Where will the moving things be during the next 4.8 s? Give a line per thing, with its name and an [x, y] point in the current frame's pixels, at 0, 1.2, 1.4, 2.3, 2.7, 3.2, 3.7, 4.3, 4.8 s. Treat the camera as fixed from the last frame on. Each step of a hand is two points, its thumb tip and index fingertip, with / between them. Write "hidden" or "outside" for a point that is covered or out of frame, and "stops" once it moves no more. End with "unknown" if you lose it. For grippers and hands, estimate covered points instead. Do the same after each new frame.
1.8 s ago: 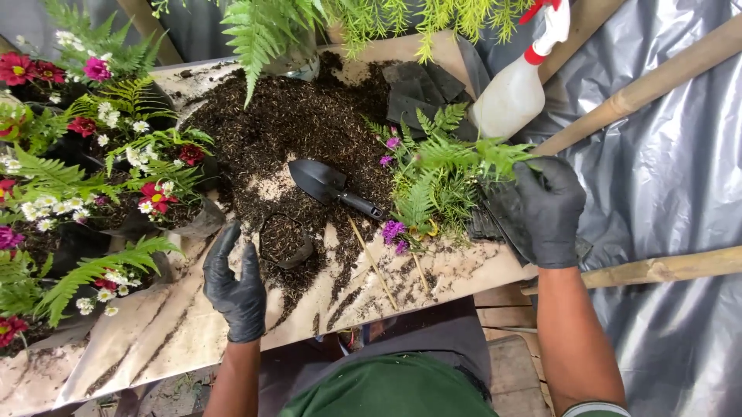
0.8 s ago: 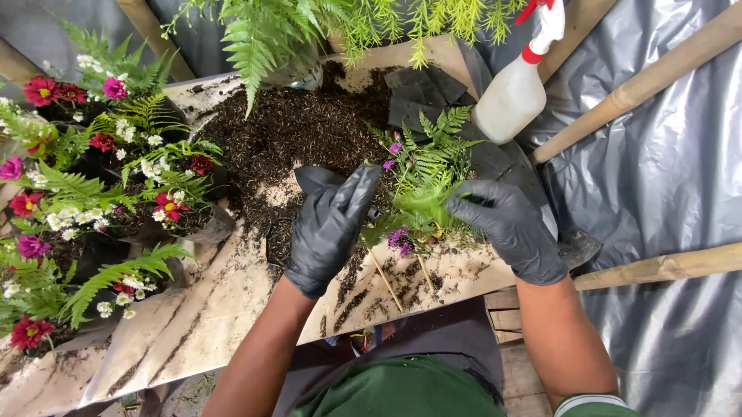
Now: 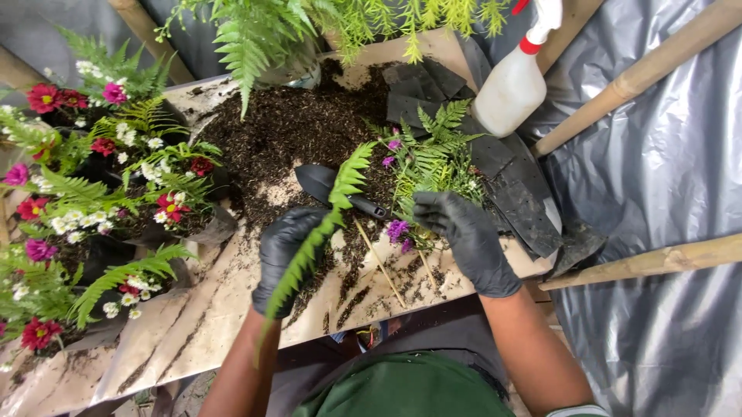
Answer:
large green fern frond: [322, 229] [287, 208] [285, 207] [284, 202] [282, 218] [284, 224] [287, 215] [354, 157] [392, 163]
left hand: [325, 217]/[328, 211] [286, 232]/[279, 219] [283, 224]/[270, 214] [287, 224]/[278, 215] [295, 230]/[284, 222] [282, 245]/[273, 239] [297, 231]/[287, 223] [267, 233]/[269, 224] [277, 244]/[269, 233]
right hand: [453, 193]/[417, 196] [319, 217]/[316, 199] [293, 222]/[310, 199] [291, 213]/[284, 216] [291, 218]/[284, 213] [293, 219]/[285, 190] [295, 236]/[282, 216] [357, 169]/[370, 176] [433, 197]/[437, 194]

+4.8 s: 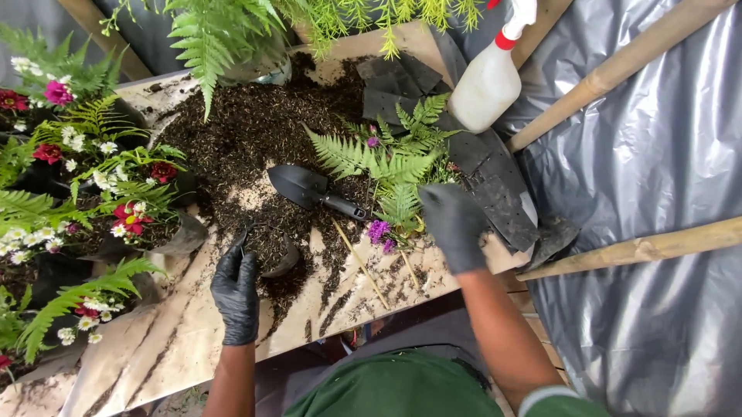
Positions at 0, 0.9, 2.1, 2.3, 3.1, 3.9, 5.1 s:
green sprig with tiny buds: hidden [453, 194] [446, 172] [428, 189] [445, 168] [294, 201] [266, 211]
small white flower sprig: hidden [448, 184] [452, 176] [419, 188] [372, 219] [248, 205] [255, 205]
left hand: [254, 250]/[244, 239] [249, 269]/[247, 249] [251, 270]/[232, 254] [313, 247]/[299, 225] [333, 250]/[333, 247] [255, 241]/[253, 242] [264, 240]/[259, 241]
right hand: [414, 195]/[418, 192] [468, 222]/[468, 217] [434, 233]/[430, 221] [411, 235]/[412, 224] [403, 218]/[405, 213] [292, 231]/[291, 212] [275, 236]/[275, 230]

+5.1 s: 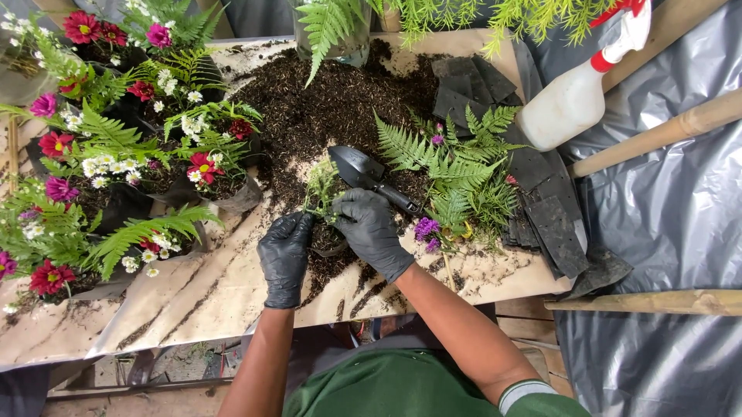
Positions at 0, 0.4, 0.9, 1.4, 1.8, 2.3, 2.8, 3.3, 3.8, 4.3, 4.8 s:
small white flower sprig: [313, 180] [316, 183] [314, 182] [308, 177] [291, 224] [383, 249] [390, 217] [333, 214] [324, 212] [317, 213] [315, 213]
left hand: [315, 215]/[310, 215] [312, 216]/[308, 216] [312, 212]/[307, 214] [309, 211]/[305, 213] [293, 243]/[291, 237] [346, 254]/[350, 246] [324, 234]/[299, 204] [313, 222]/[312, 213] [311, 222]/[310, 215] stops
right hand: [327, 213]/[329, 208] [337, 212]/[332, 209] [332, 215]/[335, 208] [340, 222]/[337, 209] [364, 223]/[362, 215] [344, 258]/[354, 247] [355, 239]/[359, 238] [321, 228]/[339, 235] [313, 229]/[323, 235] [309, 226]/[324, 229] [303, 237]/[323, 237]

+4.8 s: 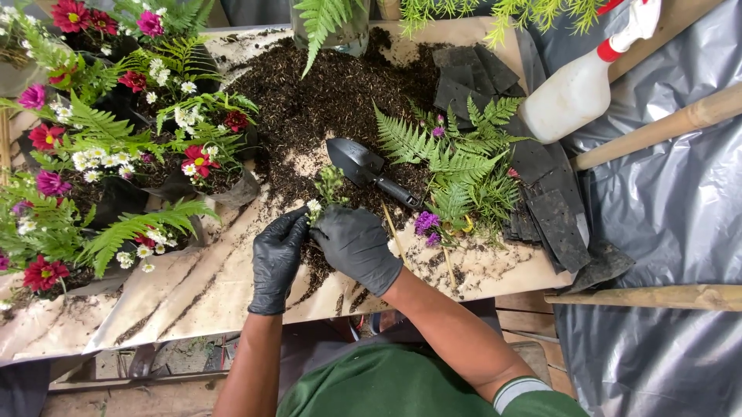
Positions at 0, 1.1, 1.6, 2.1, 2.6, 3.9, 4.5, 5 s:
small black soil-filled planting bag: [314, 236] [314, 236] [314, 236] [314, 236] [342, 224] [352, 220] [344, 227] [331, 234]
purple flower cluster stem: [427, 224] [427, 224] [427, 224] [427, 224] [427, 224] [429, 231] [399, 216] [342, 212]
left hand: [306, 213]/[304, 207] [311, 216]/[307, 210] [313, 218]/[310, 211] [309, 232]/[301, 216] [339, 254]/[307, 228] [358, 239]/[316, 214] [347, 242]/[308, 220] [339, 248]/[308, 223]
right hand: [301, 232]/[321, 231] [308, 228]/[323, 227] [319, 230]/[325, 229] [378, 239]/[371, 229] [392, 275]/[389, 267] [455, 254]/[458, 247] [377, 244]/[386, 236] [336, 223]/[346, 221]

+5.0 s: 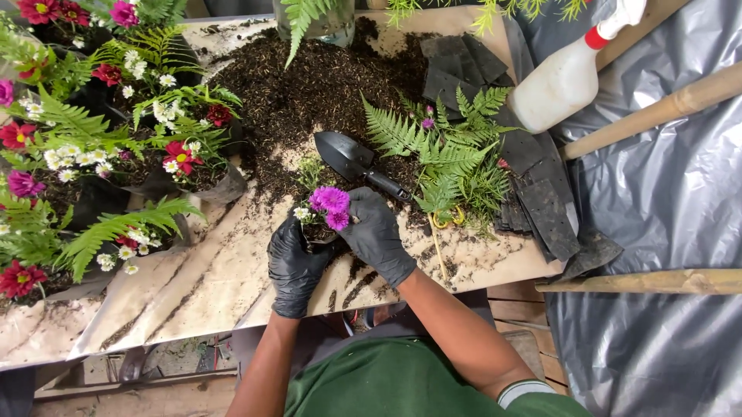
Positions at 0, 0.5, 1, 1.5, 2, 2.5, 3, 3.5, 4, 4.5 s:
purple flower cluster stem: [332, 206] [329, 207] [330, 207] [324, 217] [323, 219] [315, 218] [320, 220] [319, 218] [311, 216] [311, 216]
left hand: [329, 243]/[297, 218] [321, 244]/[294, 223] [322, 248]/[301, 232] [325, 250]/[297, 220] [327, 247]/[298, 217] [308, 240]/[303, 224] [310, 252]/[301, 231] [305, 257]/[303, 239] [335, 241]/[306, 219] [307, 242]/[288, 230]
right hand: [326, 217]/[335, 215] [322, 220]/[337, 207] [320, 220]/[330, 212] [323, 219]/[330, 221] [324, 227]/[340, 228] [323, 221]/[338, 227] [319, 223]/[333, 226] [337, 235]/[344, 220] [417, 248]/[416, 239] [350, 215]/[347, 210]

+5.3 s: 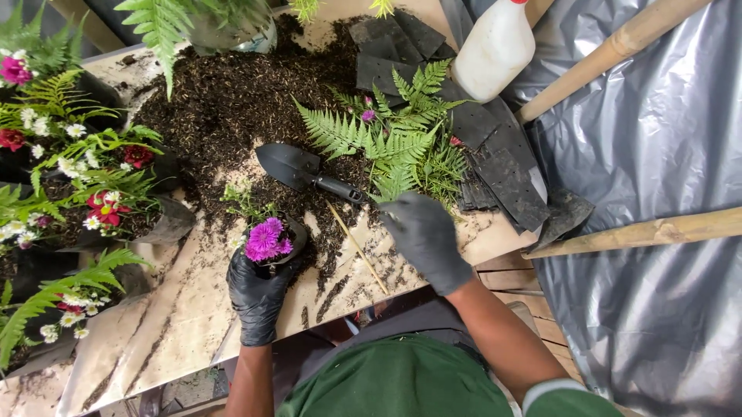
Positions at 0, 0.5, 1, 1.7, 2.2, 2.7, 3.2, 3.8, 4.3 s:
large green fern frond: [365, 139] [365, 139] [365, 139] [365, 139] [365, 139] [365, 139] [366, 135] [407, 110] [438, 115]
yellow-green feathery sprig: [443, 171] [443, 171] [443, 163] [463, 106] [427, 125] [431, 105] stops
right hand: [381, 215]/[376, 209] [450, 193]/[450, 188] [455, 170]/[456, 166] [476, 153]/[478, 154] [447, 174]/[447, 178] [383, 174]/[396, 150] [400, 138]/[398, 139] [443, 138]/[434, 120] [409, 148]/[410, 153]

